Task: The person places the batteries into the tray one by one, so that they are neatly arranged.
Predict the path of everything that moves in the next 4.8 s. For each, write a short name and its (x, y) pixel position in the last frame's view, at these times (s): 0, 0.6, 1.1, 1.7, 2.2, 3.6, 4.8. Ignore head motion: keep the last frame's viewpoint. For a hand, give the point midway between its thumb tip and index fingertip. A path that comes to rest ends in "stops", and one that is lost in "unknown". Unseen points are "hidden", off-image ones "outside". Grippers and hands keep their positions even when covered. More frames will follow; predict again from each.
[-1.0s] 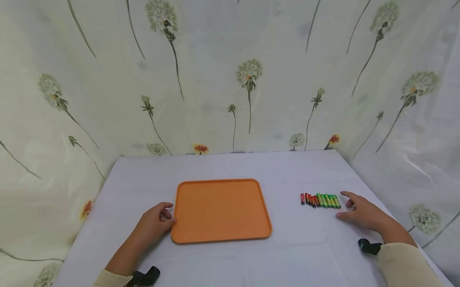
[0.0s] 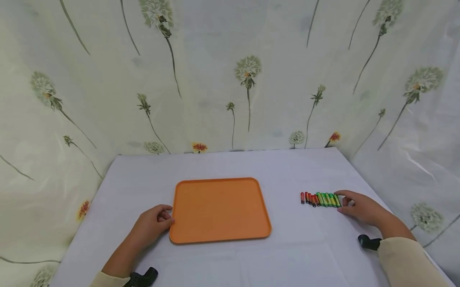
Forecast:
green battery: (338, 200) (340, 199) (330, 193) (307, 190) (296, 192) (257, 194) (231, 198)
right hand: (340, 200) (344, 199) (333, 193) (312, 189) (302, 192) (264, 194) (238, 197)

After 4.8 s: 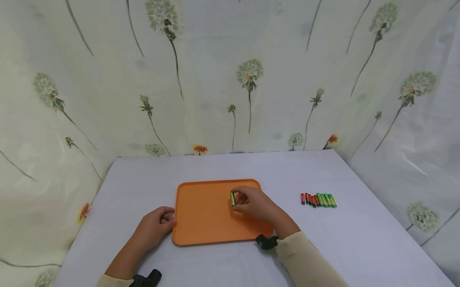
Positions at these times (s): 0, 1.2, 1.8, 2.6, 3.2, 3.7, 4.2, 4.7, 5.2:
green battery: (233, 199) (208, 197) (198, 197) (186, 204) (181, 208) stops
right hand: (240, 198) (216, 196) (207, 197) (195, 205) (195, 209) stops

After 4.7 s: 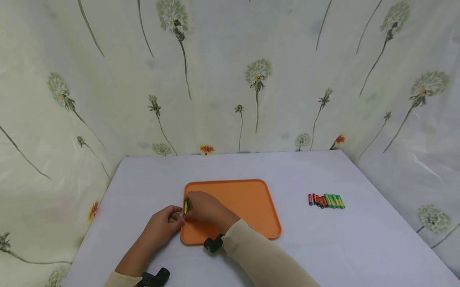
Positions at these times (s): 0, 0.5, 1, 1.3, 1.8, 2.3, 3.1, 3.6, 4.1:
right hand: (197, 208) (200, 208) (212, 202) (224, 197) (248, 187) (271, 184) (299, 183) (318, 186) (332, 193)

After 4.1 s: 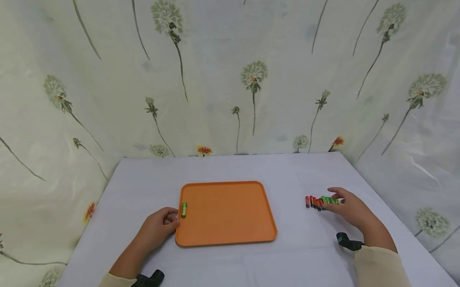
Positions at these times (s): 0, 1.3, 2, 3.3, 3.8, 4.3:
green battery: hidden (339, 205) (340, 205) (324, 193) (304, 188) (287, 182)
right hand: (329, 195) (340, 202) (343, 203) (328, 193) (308, 187) (292, 181)

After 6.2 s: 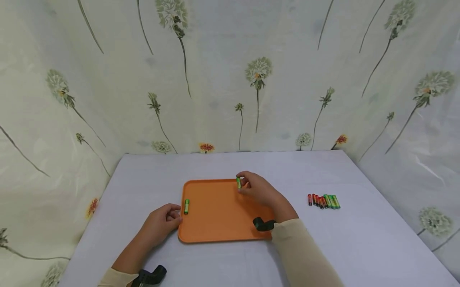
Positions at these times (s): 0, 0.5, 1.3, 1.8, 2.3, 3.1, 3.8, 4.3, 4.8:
green battery: (239, 183) (225, 189) (209, 194) (207, 200) (197, 204) (187, 205) (181, 203) (183, 204) (186, 205)
right hand: (245, 182) (234, 187) (219, 193) (211, 200) (206, 202) (202, 205) (199, 207) (198, 207) (198, 203)

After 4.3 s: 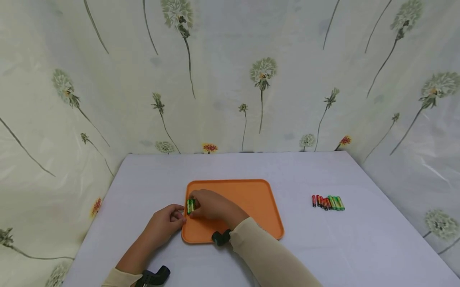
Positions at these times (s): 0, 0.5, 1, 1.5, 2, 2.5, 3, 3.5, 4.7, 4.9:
green battery: (192, 206) (196, 206) (219, 208) stops
right hand: (202, 207) (202, 203) (212, 199) (232, 192) (249, 191) (290, 189) (331, 193) (346, 200) stops

